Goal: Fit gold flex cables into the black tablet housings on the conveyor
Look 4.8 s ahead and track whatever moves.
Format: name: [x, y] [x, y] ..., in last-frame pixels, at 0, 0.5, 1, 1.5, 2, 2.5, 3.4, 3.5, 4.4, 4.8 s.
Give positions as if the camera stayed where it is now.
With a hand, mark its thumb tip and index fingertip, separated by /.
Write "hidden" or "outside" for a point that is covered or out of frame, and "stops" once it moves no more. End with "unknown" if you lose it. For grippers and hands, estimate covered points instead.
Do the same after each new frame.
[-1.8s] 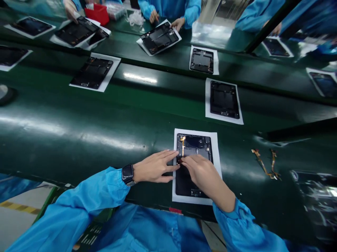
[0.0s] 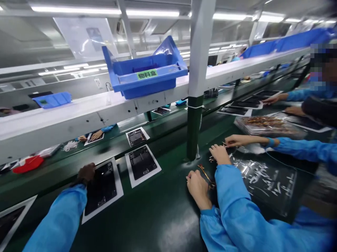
black tablet housing on white sheet: [101, 188] [93, 192] stops
black tablet housing on white sheet: [143, 162] [141, 164] [147, 206] outside outside outside stops
gold flex cable: hidden [185, 185] [185, 188] [185, 207] [156, 239] [133, 244] [129, 249] [129, 248] [140, 238] [141, 241]
left hand: [104, 167]/[101, 165] [143, 184]/[143, 179] [140, 240]/[145, 239] outside [130, 223]/[134, 214] outside/[133, 247] outside outside outside outside
right hand: [214, 151]/[212, 153] [211, 152]/[210, 153] [204, 153]/[205, 153] [180, 186]/[180, 185] [147, 238]/[157, 234] [123, 234]/[133, 228] [121, 233]/[126, 233] [124, 230]/[128, 230] [138, 225]/[138, 220] [139, 229]/[140, 215]

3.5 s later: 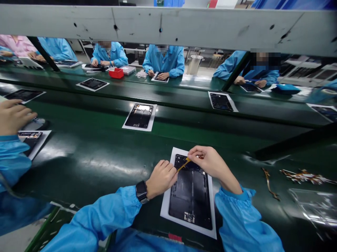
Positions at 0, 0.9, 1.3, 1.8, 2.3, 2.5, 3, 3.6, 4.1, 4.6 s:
left hand: [177, 172]/[174, 174] [177, 175]/[178, 175] [177, 178]/[179, 177] [178, 176]/[180, 175] [179, 180]/[180, 178] [179, 180]/[179, 179] [179, 181]/[179, 180] [179, 181]/[179, 180] [179, 180]/[182, 175] [175, 185]/[181, 180]
right hand: [188, 155]/[189, 157] [179, 158]/[182, 156] [179, 161]/[183, 154] [180, 157]/[183, 154] [181, 158]/[183, 154] [181, 159]/[183, 154] [181, 158]/[183, 153] [180, 158]/[184, 153] [184, 156]/[185, 153] [189, 163]/[189, 168]

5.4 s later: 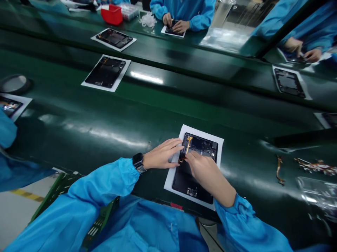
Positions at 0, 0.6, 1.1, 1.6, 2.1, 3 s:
gold flex cable: [187, 147] [181, 149] [181, 148] [182, 147] [182, 148] [188, 149]
right hand: [190, 159]/[186, 159] [186, 160]/[184, 161] [189, 162]/[185, 159] [187, 160]/[183, 160] [185, 160]/[182, 163] [190, 154]/[187, 152]

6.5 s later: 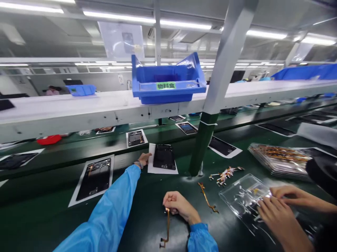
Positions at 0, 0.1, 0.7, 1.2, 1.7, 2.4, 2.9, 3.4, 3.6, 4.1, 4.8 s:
black tablet housing on white sheet: [164, 157] [164, 157] [158, 170] outside outside stops
gold flex cable: [168, 228] [167, 229] [172, 227] outside outside [96, 250] [107, 237] [107, 236] [107, 239] [106, 237] [113, 233]
left hand: [154, 153]/[153, 153] [153, 155]/[152, 156] [149, 165]/[150, 166] outside [123, 209]/[124, 209] outside outside outside outside outside outside
right hand: [164, 206]/[165, 205] [165, 206]/[166, 205] [173, 210]/[173, 207] [170, 234]/[172, 233] outside [114, 223]/[116, 225] [120, 219]/[120, 214] [123, 218]/[125, 209] [122, 223]/[125, 210] [121, 219]/[124, 211] [121, 220]/[124, 209]

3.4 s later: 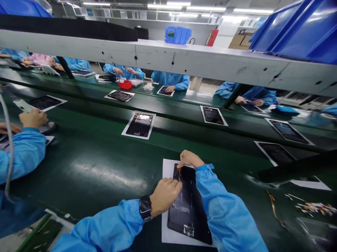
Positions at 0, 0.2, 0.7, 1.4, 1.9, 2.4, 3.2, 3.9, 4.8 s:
left hand: [177, 189]/[178, 189] [179, 190]/[179, 190] [178, 190]/[180, 190] [178, 192]/[180, 191] [181, 198]/[182, 190] [176, 196]/[181, 190] [173, 191]/[179, 187] [174, 198]/[179, 184] [174, 199]/[178, 183]
right hand: [178, 168]/[182, 164] [178, 171]/[181, 165] [179, 169]/[182, 165] [178, 169]/[182, 164] [181, 166]/[183, 163] [186, 169]/[185, 172] [183, 190]/[180, 190] [179, 190]/[175, 191] [179, 192]/[174, 193]

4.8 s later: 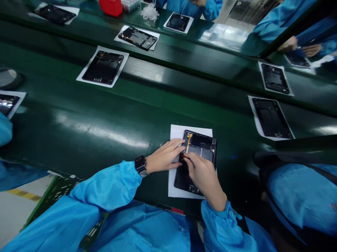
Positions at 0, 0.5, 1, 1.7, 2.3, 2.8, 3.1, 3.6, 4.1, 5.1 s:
black tablet housing on white sheet: [195, 163] [195, 163] [195, 163] [188, 161] [185, 154] [169, 88] [159, 86] stops
black tablet housing on white sheet: [272, 118] [272, 118] [272, 118] [272, 118] [272, 118] [272, 118] [272, 118] [245, 106] [245, 104] [198, 160]
gold flex cable: [188, 144] [188, 144] [188, 143] [149, 76] stops
gold flex cable: [287, 173] [287, 173] [287, 173] [287, 173] [287, 173] [293, 163] [286, 158] [268, 162] [262, 157] [273, 170]
left hand: [182, 164]/[188, 150] [182, 165]/[188, 148] [181, 166]/[188, 149] [191, 130]/[187, 129] [191, 122]/[189, 122] [205, 65]/[203, 59] [232, 108]/[230, 105] [248, 129]/[246, 123] [248, 131]/[248, 125] [183, 175]/[180, 177]
right hand: [188, 159]/[183, 158] [191, 158]/[187, 157] [187, 157]/[181, 155] [219, 151]/[216, 148] [231, 150]/[224, 147] [293, 165]/[288, 163] [284, 156]/[281, 157] [285, 151]/[280, 152] [279, 149]/[271, 148] [283, 162]/[273, 161]

